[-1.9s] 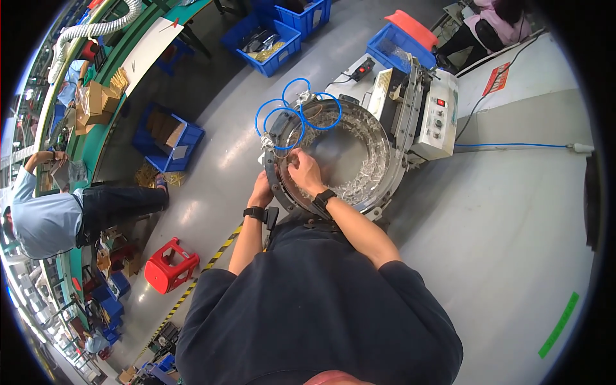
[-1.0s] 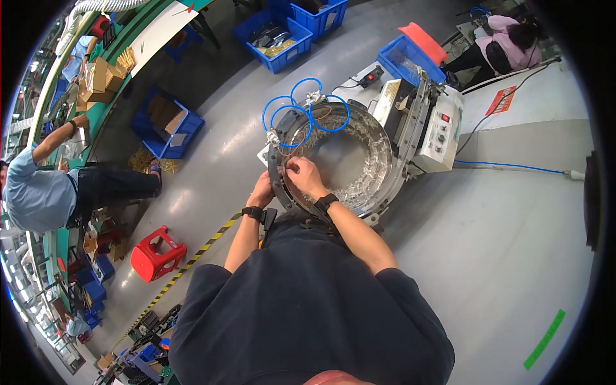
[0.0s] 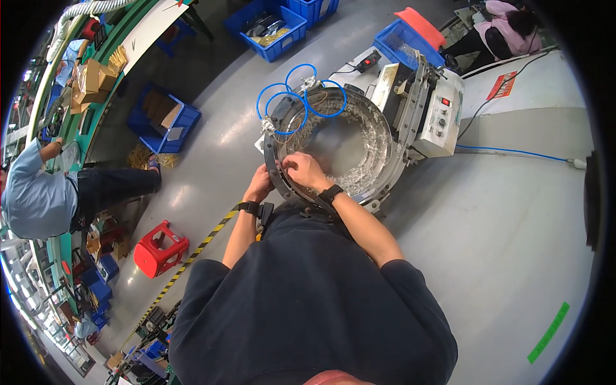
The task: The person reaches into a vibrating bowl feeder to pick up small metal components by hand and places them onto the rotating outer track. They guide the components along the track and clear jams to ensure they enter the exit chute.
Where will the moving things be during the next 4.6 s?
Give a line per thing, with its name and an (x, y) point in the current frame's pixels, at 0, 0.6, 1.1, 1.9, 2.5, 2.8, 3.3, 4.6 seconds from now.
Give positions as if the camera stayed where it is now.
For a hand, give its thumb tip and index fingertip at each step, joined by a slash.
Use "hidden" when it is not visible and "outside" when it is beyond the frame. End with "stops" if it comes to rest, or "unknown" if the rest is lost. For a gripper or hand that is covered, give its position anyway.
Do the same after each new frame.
small metal component: hidden hidden hidden (298, 164) (286, 152) (285, 155) (283, 158) (282, 160)
left hand: (277, 164)/(281, 161) (282, 173)/(286, 175) (276, 159)/(280, 156) (278, 167)/(282, 167) (276, 158)/(280, 153) stops
right hand: (290, 168)/(287, 165) (299, 172)/(296, 167) (293, 157)/(293, 147) (300, 166)/(299, 162) (289, 152)/(287, 150) (291, 157)/(288, 152) (290, 162)/(287, 153) (289, 162)/(286, 156)

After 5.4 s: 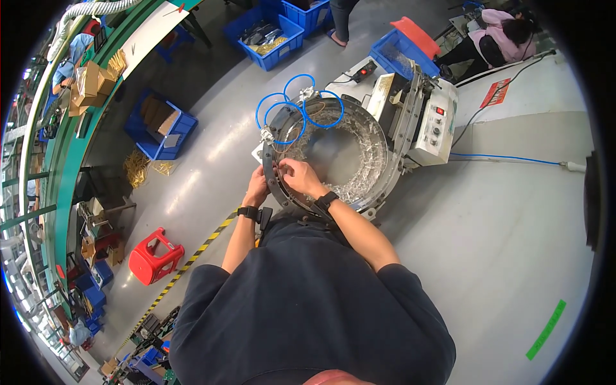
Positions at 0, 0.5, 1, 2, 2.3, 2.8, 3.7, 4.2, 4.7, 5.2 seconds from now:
left hand: (276, 167)/(278, 166) (273, 167)/(277, 164) (273, 161)/(278, 159) (280, 185)/(283, 187) (278, 183)/(281, 184) (282, 186)/(284, 191) (286, 198)/(287, 201) (288, 205)/(291, 206) (284, 193)/(289, 192) (278, 182)/(284, 182)
right hand: (286, 173)/(284, 168) (288, 170)/(286, 163) (287, 164)/(284, 153) (295, 185)/(290, 182) (295, 187)/(289, 183) (313, 202)/(309, 200) (323, 202)/(320, 201) (315, 204)/(311, 201) (293, 179)/(290, 169) (292, 168)/(293, 167)

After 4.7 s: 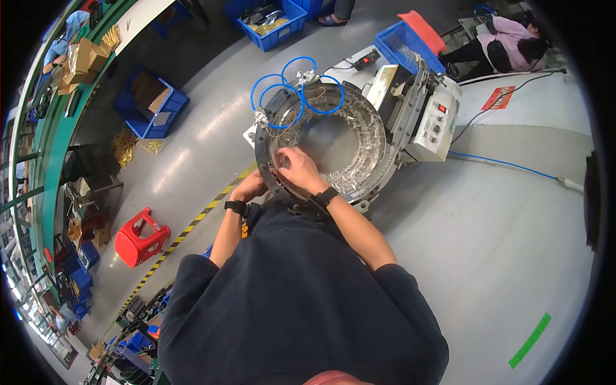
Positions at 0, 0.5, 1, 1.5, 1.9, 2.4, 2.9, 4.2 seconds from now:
left hand: (274, 178)/(280, 177) (269, 166)/(275, 166) (264, 150)/(269, 143) (264, 151)/(269, 147) (260, 160)/(266, 155) (263, 153)/(270, 148) (269, 152)/(273, 143) (264, 145)/(272, 140)
right hand: (285, 164)/(283, 153) (284, 153)/(285, 152) (300, 133)/(307, 117) (299, 123)/(303, 100) (304, 120)/(296, 100) (304, 125)/(296, 106) (301, 125)/(291, 104) (285, 141)/(281, 122)

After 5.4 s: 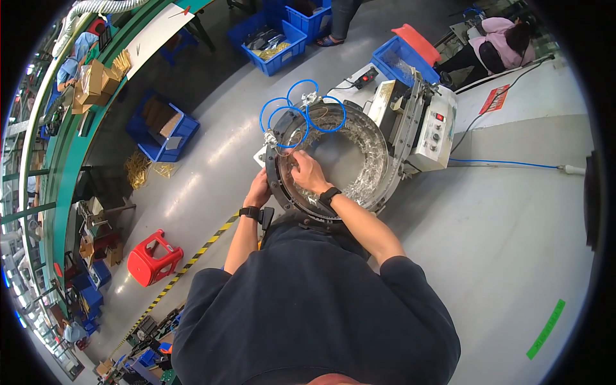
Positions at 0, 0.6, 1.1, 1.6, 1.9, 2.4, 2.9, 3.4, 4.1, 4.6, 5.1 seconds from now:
small metal component: hidden hidden hidden hidden (284, 172) (281, 171) (279, 173) (280, 175) (284, 186) (286, 179) (283, 175)
left hand: (272, 168)/(279, 162) (276, 170)/(281, 167) (277, 171)/(282, 171) (278, 172)/(282, 171) (277, 175)/(281, 175) stops
right hand: (296, 166)/(287, 151) (287, 169)/(285, 161) (286, 170)/(285, 166) (286, 172)/(286, 168) (287, 175)/(287, 171) (286, 176)/(285, 169) (284, 175)/(283, 171) (284, 178)/(283, 174) (288, 186)/(287, 183) (291, 183)/(289, 177) (288, 181)/(287, 174)

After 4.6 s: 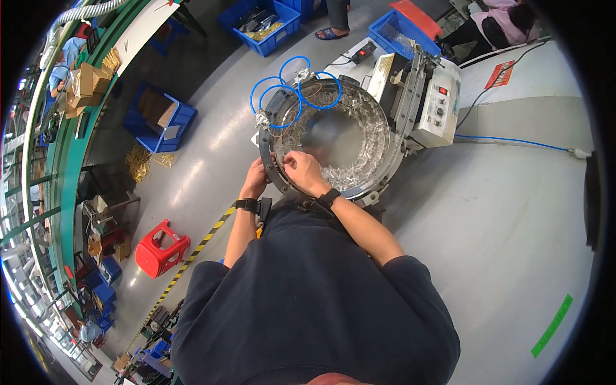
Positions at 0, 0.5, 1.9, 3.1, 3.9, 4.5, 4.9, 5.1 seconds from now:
left hand: (271, 159)/(276, 159) (272, 160)/(276, 158) (277, 166)/(277, 166) (280, 168)/(281, 166) (282, 173)/(282, 169) (278, 171)/(280, 166) stops
right hand: (288, 165)/(286, 158) (285, 163)/(283, 156) (282, 164)/(283, 163) (283, 166)/(284, 166) (286, 175)/(287, 175) (289, 176)/(289, 173) (291, 170)/(289, 165) (297, 168)/(295, 162)

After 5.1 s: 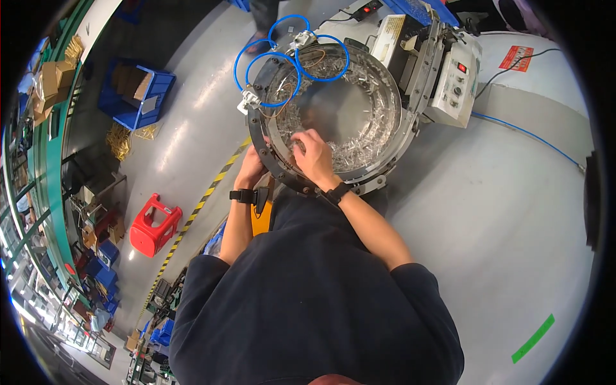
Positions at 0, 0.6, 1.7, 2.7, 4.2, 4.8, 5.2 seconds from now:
left hand: (268, 143)/(271, 144) (264, 139)/(269, 139) (264, 132)/(264, 132) (266, 131)/(265, 137) (266, 130)/(269, 128) (267, 135)/(269, 136) (264, 126)/(265, 129)
right hand: (294, 145)/(292, 138) (292, 137)/(291, 130) (278, 134)/(276, 132) (284, 138)/(285, 140) (285, 138)/(284, 133) (285, 126)/(282, 122) (280, 127)/(280, 123)

